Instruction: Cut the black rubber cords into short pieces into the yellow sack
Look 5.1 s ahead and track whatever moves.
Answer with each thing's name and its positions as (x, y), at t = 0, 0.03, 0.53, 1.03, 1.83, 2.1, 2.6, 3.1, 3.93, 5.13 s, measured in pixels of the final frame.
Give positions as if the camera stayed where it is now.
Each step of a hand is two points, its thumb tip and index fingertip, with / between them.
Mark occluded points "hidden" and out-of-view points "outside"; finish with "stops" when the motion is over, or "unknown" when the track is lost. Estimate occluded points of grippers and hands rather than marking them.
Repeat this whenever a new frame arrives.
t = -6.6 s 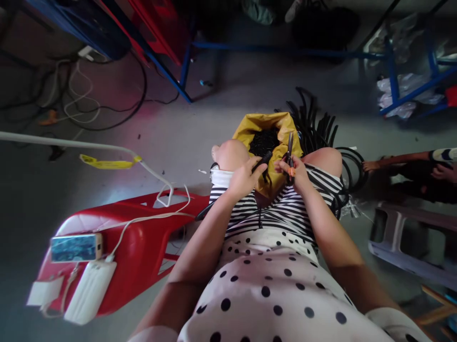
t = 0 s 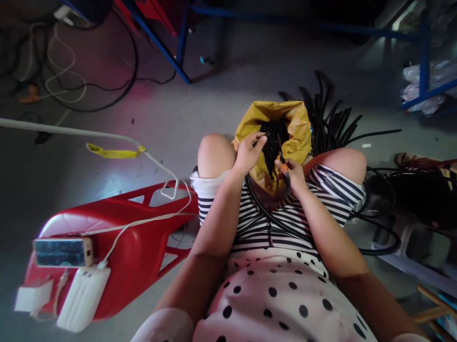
black scissors with orange-wrapped handle: (283, 166) (283, 166) (279, 169) (277, 169) (274, 170) (275, 165) (270, 167) (271, 166) (270, 167) (277, 164)
right hand: (273, 159)/(281, 168) (272, 160)/(281, 168) (268, 164)/(277, 168) (267, 165)/(278, 169) (263, 164)/(275, 174) (264, 161)/(276, 171) (256, 164)/(271, 172) (260, 163)/(272, 170) (258, 165)/(272, 172) (264, 166)/(279, 172)

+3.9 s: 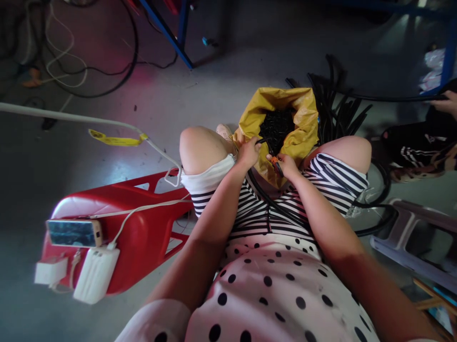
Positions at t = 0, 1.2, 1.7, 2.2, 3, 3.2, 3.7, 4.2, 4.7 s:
left hand: (258, 146)/(262, 144) (261, 138)/(262, 141) (266, 137)/(265, 141) (266, 137)/(265, 141) (269, 135)/(265, 141) (270, 138)/(268, 141) (271, 144)/(268, 149) unknown
right hand: (262, 155)/(276, 164) (268, 157)/(283, 163) (268, 167)/(282, 165) (269, 164)/(281, 167) (268, 160)/(284, 166) (269, 160)/(284, 166) (268, 158)/(284, 167) (264, 152)/(279, 160) (261, 173)/(274, 165)

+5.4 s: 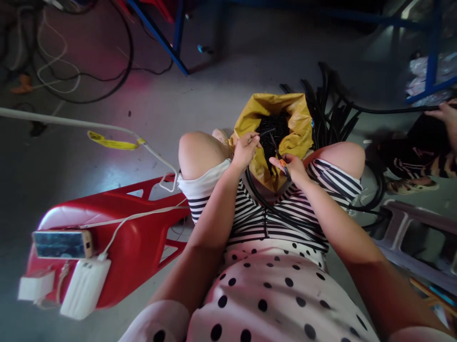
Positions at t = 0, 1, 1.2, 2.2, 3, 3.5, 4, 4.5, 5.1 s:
black scissors with orange-wrapped handle: (279, 158) (279, 157) (279, 157) (276, 161) (276, 162) (275, 162) (271, 167) (267, 172) (279, 158)
bunch of long black rubber cords: (263, 202) (262, 204) (262, 204) (261, 206) (260, 208) (261, 210) (261, 196) (262, 182) (267, 194)
left hand: (259, 135)/(259, 137) (263, 138)/(262, 139) (263, 138)/(262, 139) (262, 144)/(263, 141) (262, 148)/(267, 144) (261, 148)/(264, 146) unknown
right hand: (267, 159)/(282, 165) (267, 156)/(282, 164) (267, 157)/(281, 164) (263, 158)/(279, 166) (262, 157)/(278, 168) (264, 161)/(278, 168) (257, 182)/(267, 174) (260, 193)/(266, 180) (265, 154)/(279, 163)

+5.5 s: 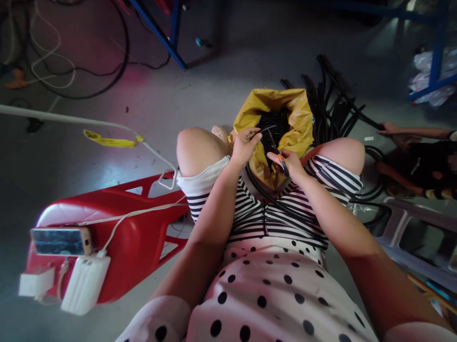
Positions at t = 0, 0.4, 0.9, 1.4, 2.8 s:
left hand: (264, 133)/(261, 132) (261, 139)/(264, 136) (260, 143)/(262, 142) (254, 139)/(253, 138) (264, 147)/(261, 145)

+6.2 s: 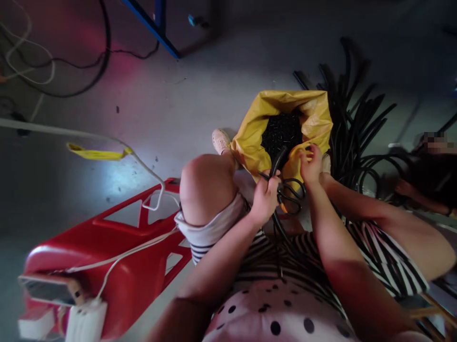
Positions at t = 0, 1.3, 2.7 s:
black scissors with orange-wrapped handle: (283, 193) (326, 155) (301, 177)
bunch of long black rubber cords: (278, 224) (269, 240) (269, 235)
left hand: (277, 176)/(279, 175) (287, 160)/(284, 157) (276, 149)/(280, 146)
right hand: (305, 153)/(308, 146) (303, 150)/(316, 152) (284, 174)/(296, 179)

